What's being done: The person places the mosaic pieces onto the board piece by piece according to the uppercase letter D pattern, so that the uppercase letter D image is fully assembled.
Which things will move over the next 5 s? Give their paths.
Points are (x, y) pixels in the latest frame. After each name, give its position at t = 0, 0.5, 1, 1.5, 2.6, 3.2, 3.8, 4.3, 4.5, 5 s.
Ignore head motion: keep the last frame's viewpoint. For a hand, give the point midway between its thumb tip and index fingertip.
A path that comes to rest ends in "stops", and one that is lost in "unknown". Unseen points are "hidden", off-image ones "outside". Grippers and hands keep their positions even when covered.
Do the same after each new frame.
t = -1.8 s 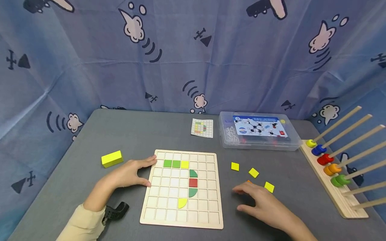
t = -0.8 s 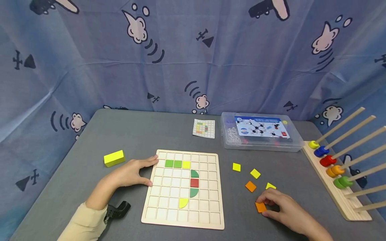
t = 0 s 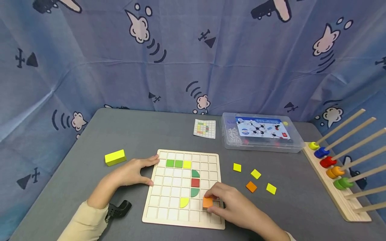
orange square tile: (207, 202) (181, 202) (174, 201) stops
orange square tile: (251, 187) (251, 187) (251, 187) (251, 187) (251, 187) (251, 187) (248, 186) (223, 193) (209, 197) (178, 201)
right hand: (211, 203) (186, 203) (180, 202) (182, 199) (248, 187) (253, 189) (252, 189) (227, 194) (214, 198) (185, 202)

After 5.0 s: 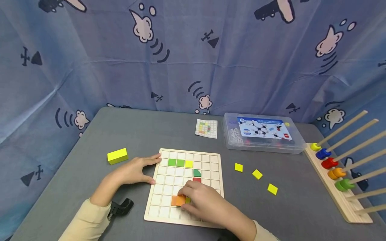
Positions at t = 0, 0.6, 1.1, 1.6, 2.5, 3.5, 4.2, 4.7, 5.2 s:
orange square tile: (180, 200) (167, 200) stops
yellow square tile: (239, 167) (239, 167) (239, 167) (239, 167) (239, 167) (226, 162) (181, 179) (169, 187) (168, 189)
right hand: (187, 202) (174, 200) (172, 200) (195, 178) (244, 168) (233, 164) (188, 180) (176, 189) (176, 191)

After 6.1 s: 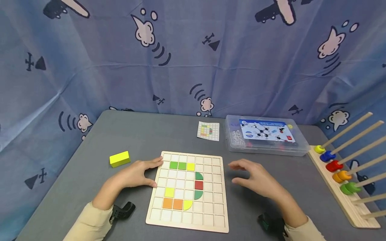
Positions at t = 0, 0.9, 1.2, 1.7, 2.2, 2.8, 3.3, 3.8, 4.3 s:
yellow square tile: hidden (260, 177) (259, 177) (255, 173) (238, 178) (197, 181) (175, 181) (171, 182) (171, 182)
right hand: (236, 173) (265, 178) (266, 177) (263, 174) (246, 179) (205, 181) (183, 182) (179, 185) (186, 179)

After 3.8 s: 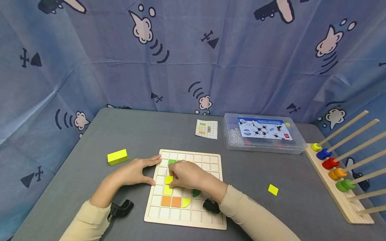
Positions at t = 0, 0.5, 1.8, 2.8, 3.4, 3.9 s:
yellow square tile: (273, 190) (273, 190) (273, 190) (262, 183) (204, 175) hidden
right hand: (178, 182) (184, 176) (276, 186) (266, 184) (209, 175) unknown

